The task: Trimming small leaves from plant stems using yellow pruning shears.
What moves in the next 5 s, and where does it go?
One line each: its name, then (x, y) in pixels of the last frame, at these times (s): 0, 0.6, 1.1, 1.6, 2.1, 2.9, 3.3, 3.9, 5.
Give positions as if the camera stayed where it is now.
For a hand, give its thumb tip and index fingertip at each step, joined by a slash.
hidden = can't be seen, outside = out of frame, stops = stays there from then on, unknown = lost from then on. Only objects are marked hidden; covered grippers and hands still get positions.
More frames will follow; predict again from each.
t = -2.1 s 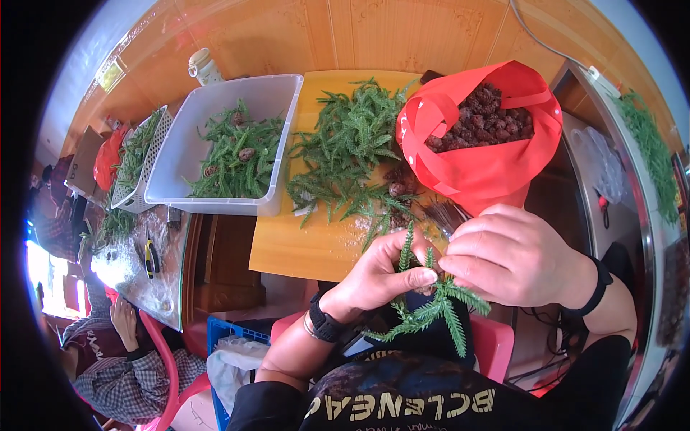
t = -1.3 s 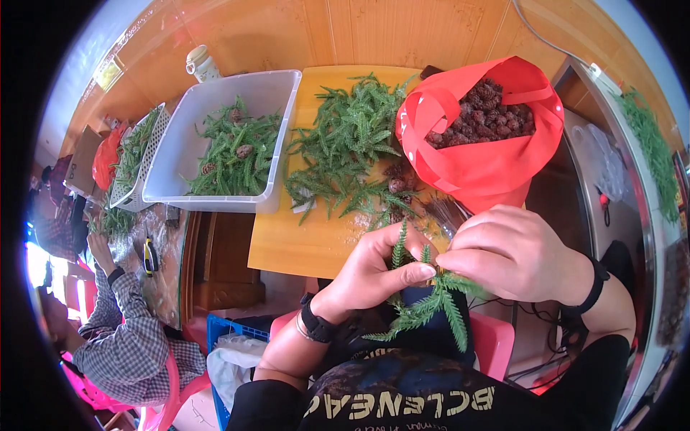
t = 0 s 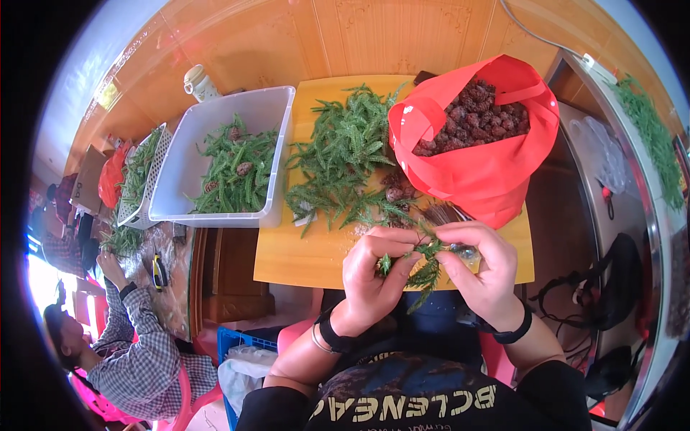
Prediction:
green fir sprig with pine cone: (420, 262) (412, 264) (411, 270) (414, 287) (416, 275) (417, 290) (414, 293) (419, 281) (420, 279)
yellow and black pliers: (464, 252) (464, 252) (464, 252) (464, 252) hidden hidden hidden hidden (479, 233)
left hand: (411, 251)/(405, 249) (407, 254)/(395, 248) (406, 256)/(397, 255) (415, 270)/(400, 262) (412, 265)/(404, 263) (418, 274)/(405, 266) (416, 275)/(399, 265) (415, 270)/(403, 266) (422, 265)/(400, 258)
right hand: (439, 256)/(442, 236) (439, 258)/(445, 240) (425, 267)/(417, 250) (435, 261)/(425, 249) (444, 252)/(438, 240) (453, 259)/(448, 255) (448, 266)/(437, 251) (447, 257)/(447, 244) (485, 259)/(493, 238)

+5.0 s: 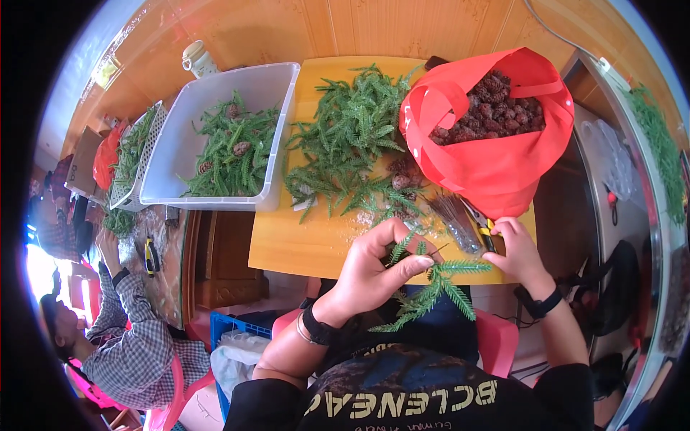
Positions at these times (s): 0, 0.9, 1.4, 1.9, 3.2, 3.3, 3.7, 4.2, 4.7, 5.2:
green fir sprig with pine cone: (429, 277) (415, 271) (418, 269) (419, 270) (413, 254) (413, 254) (415, 257) (420, 259) (418, 254) (426, 251)
yellow and black pliers: (484, 227) (491, 263) (489, 261) (488, 263) (441, 205) (442, 205) (446, 205) (448, 204) (460, 199) (493, 209)
left hand: (432, 262)/(408, 254) (418, 258)/(408, 262) (416, 258)/(408, 259) (418, 259)/(409, 260) (402, 239)/(392, 234) (402, 239)/(393, 234) (404, 241)/(398, 237) (412, 259)/(396, 245) (404, 247)/(390, 237) (414, 252)/(401, 237)
right hand: (489, 254)/(498, 234) (501, 292)/(525, 281) (502, 283)/(521, 275) (502, 284)/(516, 275) (437, 249)/(454, 247) (438, 249)/(455, 248) (442, 250)/(462, 252) (443, 261)/(451, 246) (448, 248)/(456, 238) (476, 251)/(493, 244)

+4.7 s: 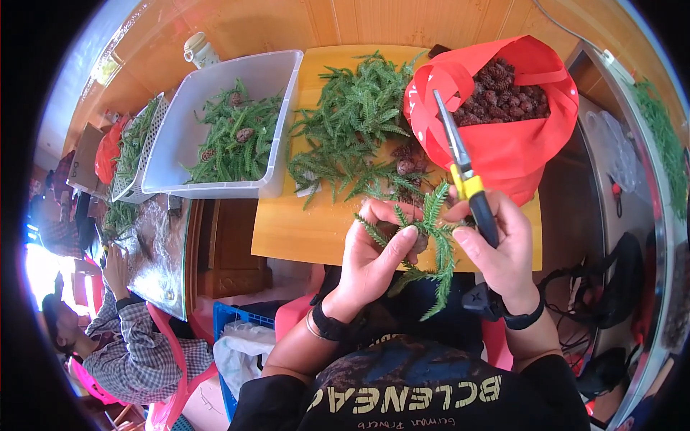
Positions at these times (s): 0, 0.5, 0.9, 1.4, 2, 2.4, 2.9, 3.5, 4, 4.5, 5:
green fir sprig with pine cone: (424, 237) (432, 235) (428, 248) (431, 253) (425, 212) (420, 213) (415, 212) (414, 212) (419, 210) stops
yellow and black pliers: (467, 181) (500, 192) (452, 225) (456, 232) (468, 262) (457, 265) (457, 262) (455, 265) (456, 261) (458, 254) (458, 255)
left hand: (409, 230)/(395, 221) (419, 236)/(406, 221) (437, 237)/(439, 209) (433, 232)/(428, 211) (414, 214)/(413, 196) (414, 218)/(403, 193) (395, 202)/(396, 199) (391, 203)/(396, 189) (393, 203)/(396, 200) (393, 197)/(397, 196) (387, 194)/(402, 196)
right hand: (455, 231)/(463, 221) (483, 235)/(500, 227) (449, 247)/(465, 237) (449, 256)/(466, 244) (474, 302)/(485, 297) (462, 305)/(473, 298) (463, 303)/(479, 291) (470, 301)/(473, 297) (466, 300)/(470, 291) (458, 298)/(467, 273) (458, 293)/(468, 273)

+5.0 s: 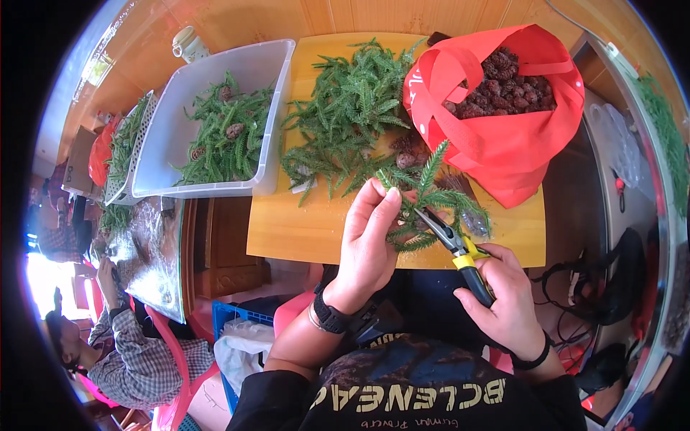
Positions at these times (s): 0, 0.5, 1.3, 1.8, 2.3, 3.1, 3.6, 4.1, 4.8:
green fir sprig with pine cone: (420, 205) (426, 202) (422, 217) (420, 215) (418, 214) (425, 213) (425, 211) (426, 210) (428, 220)
left hand: (387, 192)/(403, 194) (417, 231)/(410, 212) (402, 218)/(401, 201) (400, 205)/(410, 190) (399, 198)/(395, 195) (426, 238)/(400, 207) (427, 239)/(400, 197) (426, 240)/(410, 203) (431, 241)/(411, 195)
right hand: (462, 294)/(473, 273) (464, 295)/(468, 275) (463, 305)/(465, 286) (466, 298)/(464, 282) (465, 296)/(461, 282) (464, 299)/(462, 268) (465, 298)/(460, 270) (463, 300)/(456, 281) (464, 303)/(457, 285)

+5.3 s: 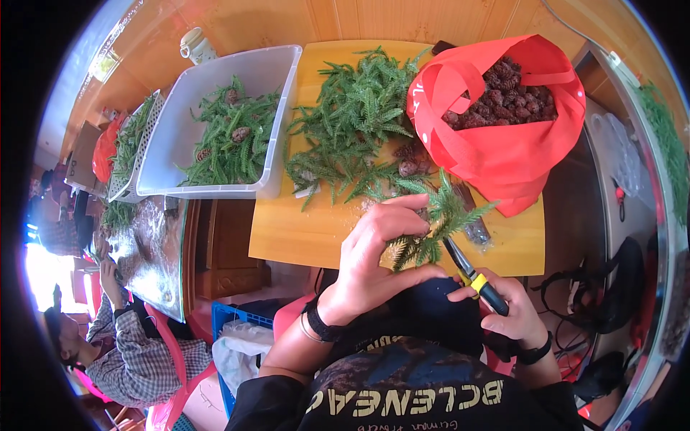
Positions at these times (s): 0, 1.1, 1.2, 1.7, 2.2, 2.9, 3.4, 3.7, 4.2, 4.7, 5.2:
green fir sprig with pine cone: (433, 225) (440, 258) (439, 259) (443, 267) (444, 268) (446, 273) (446, 272) (446, 271) (440, 257) (420, 235) (418, 244)
yellow and black pliers: (473, 279) (475, 206) (472, 203) (468, 194) (465, 193) (467, 195) (470, 195) (472, 195) (523, 209) (491, 278) (538, 273)
left hand: (435, 266)/(421, 223) (432, 262)/(433, 245) (431, 261)/(431, 244) (430, 263)/(431, 250) (431, 265)/(431, 250) (436, 261)/(438, 250) (436, 261)/(436, 250) (435, 260)/(439, 250) (432, 258)/(432, 243) (408, 232)/(407, 219) (402, 236)/(398, 223)
right hand: (481, 324)/(462, 291) (463, 258)/(472, 237) (462, 252)/(473, 232) (463, 246)/(465, 226) (460, 250)/(463, 226) (459, 248)/(462, 229) (458, 248)/(462, 228) (458, 247)/(463, 227) (495, 256)/(504, 234) (490, 313)/(501, 290) (547, 307)/(547, 292)

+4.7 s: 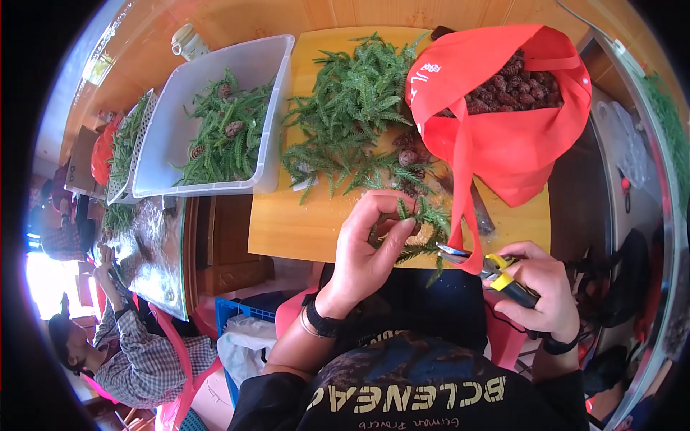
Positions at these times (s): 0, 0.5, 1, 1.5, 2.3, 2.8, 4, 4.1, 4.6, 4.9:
green fir sprig with pine cone: (423, 228) (421, 238) (423, 250) (428, 252) (425, 266) (430, 276) (422, 313) (424, 313) (417, 320) (416, 345)
yellow and black pliers: (496, 274) (544, 268) (495, 264) (497, 263) (504, 274) (514, 290) (506, 331) (508, 331) (511, 321) (502, 343)
left hand: (410, 225)/(409, 212) (404, 230)/(400, 216) (408, 242)/(406, 234) (413, 250)/(414, 241) (426, 260)/(416, 249) (431, 275)/(426, 268) (423, 304)/(423, 300) (424, 306)/(424, 302) (418, 312)/(420, 308) (406, 338)/(414, 340)
right hand: (495, 310)/(507, 286) (553, 304)/(553, 288) (506, 301)/(517, 289) (508, 297)/(523, 278) (529, 292)/(522, 293) (545, 288)/(517, 302) (550, 331)/(544, 368) (554, 332)/(546, 370) (549, 337)/(541, 356) (545, 346)/(524, 374)

